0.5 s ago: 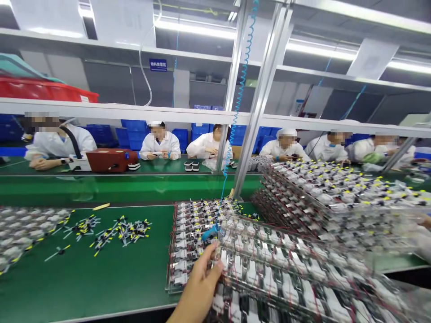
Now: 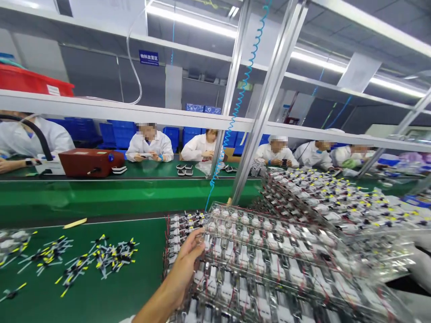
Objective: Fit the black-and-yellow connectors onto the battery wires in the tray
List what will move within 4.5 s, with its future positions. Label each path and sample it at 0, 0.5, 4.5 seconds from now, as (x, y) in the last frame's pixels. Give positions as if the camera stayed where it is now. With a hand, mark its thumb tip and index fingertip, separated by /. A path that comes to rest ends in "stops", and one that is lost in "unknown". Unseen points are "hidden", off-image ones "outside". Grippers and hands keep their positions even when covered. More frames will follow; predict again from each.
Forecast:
clear plastic tray of batteries: (266, 278) (217, 254) (211, 260)
left hand: (205, 242)/(205, 230) (168, 225)/(168, 217) unknown

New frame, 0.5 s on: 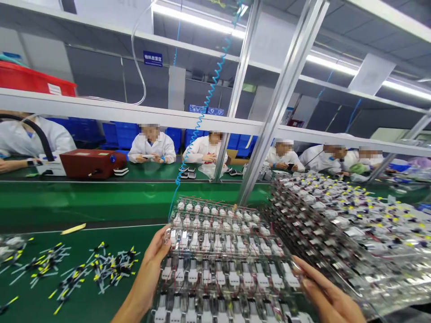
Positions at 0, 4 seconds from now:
clear plastic tray of batteries: (226, 269) (217, 272)

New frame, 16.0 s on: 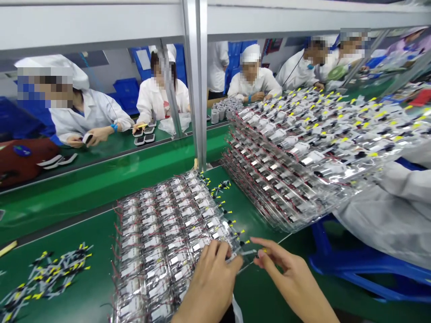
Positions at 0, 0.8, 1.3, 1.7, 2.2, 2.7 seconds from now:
black-and-yellow connector: (253, 253) (243, 250) (237, 253) (239, 260) stops
left hand: (223, 267)/(238, 267) (236, 266)/(238, 256) (237, 266)/(238, 252) (238, 269)/(238, 254) (238, 269)/(238, 263) (239, 270)/(238, 259)
right hand: (256, 250)/(248, 242) (248, 242)/(245, 241) (241, 252)/(236, 252) (240, 255)/(237, 255) (238, 257)/(237, 265) (240, 258)/(236, 261)

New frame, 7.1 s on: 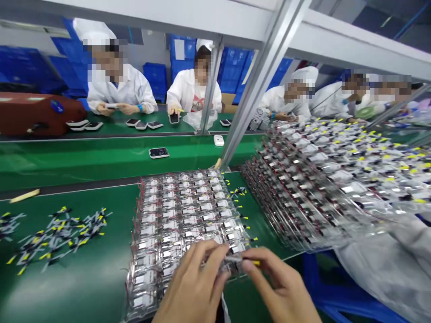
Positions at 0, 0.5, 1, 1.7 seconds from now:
black-and-yellow connector: (241, 260) (270, 246) (250, 246) (250, 248)
left hand: (217, 268)/(230, 252) (240, 252)/(245, 250) (244, 251)/(247, 247) (249, 255)/(252, 249)
right hand: (244, 261)/(240, 260) (267, 246)/(264, 248) (255, 245)/(250, 246) (251, 245)/(248, 249)

